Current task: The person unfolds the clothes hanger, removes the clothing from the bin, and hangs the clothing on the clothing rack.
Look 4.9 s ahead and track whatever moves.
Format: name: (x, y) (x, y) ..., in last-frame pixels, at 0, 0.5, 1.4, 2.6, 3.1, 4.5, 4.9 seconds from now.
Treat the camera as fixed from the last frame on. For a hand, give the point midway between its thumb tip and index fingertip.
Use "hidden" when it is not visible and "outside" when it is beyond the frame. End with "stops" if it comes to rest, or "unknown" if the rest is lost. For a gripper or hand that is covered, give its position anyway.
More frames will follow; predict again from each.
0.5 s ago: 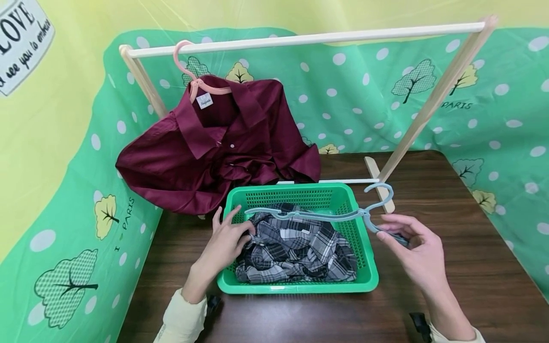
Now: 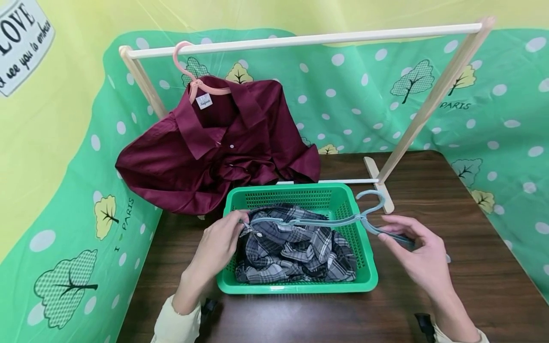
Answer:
light blue folding hanger: (361, 217) (373, 210) (334, 225) (310, 236) (304, 237) (277, 218) (276, 217)
left hand: (253, 225) (247, 221) (279, 232) (310, 237) (305, 239) (280, 223) (280, 224)
right hand: (392, 228) (406, 225) (365, 233) (342, 241) (345, 237) (359, 222) (338, 227)

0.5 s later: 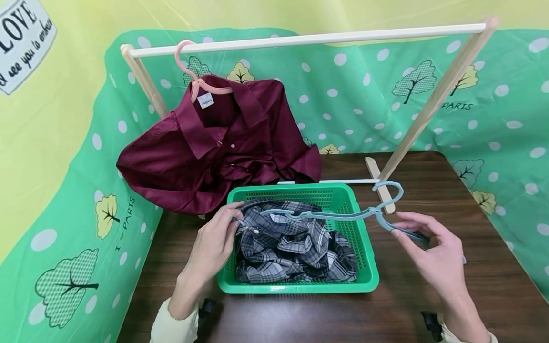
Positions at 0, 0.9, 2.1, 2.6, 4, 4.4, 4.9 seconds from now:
light blue folding hanger: (375, 211) (335, 225) (311, 236) (305, 237) (278, 218) stops
left hand: (248, 221) (280, 232) (311, 237) (306, 239) (282, 223) stops
right hand: (408, 225) (366, 234) (343, 241) (347, 237) (361, 223) (339, 228) (334, 239)

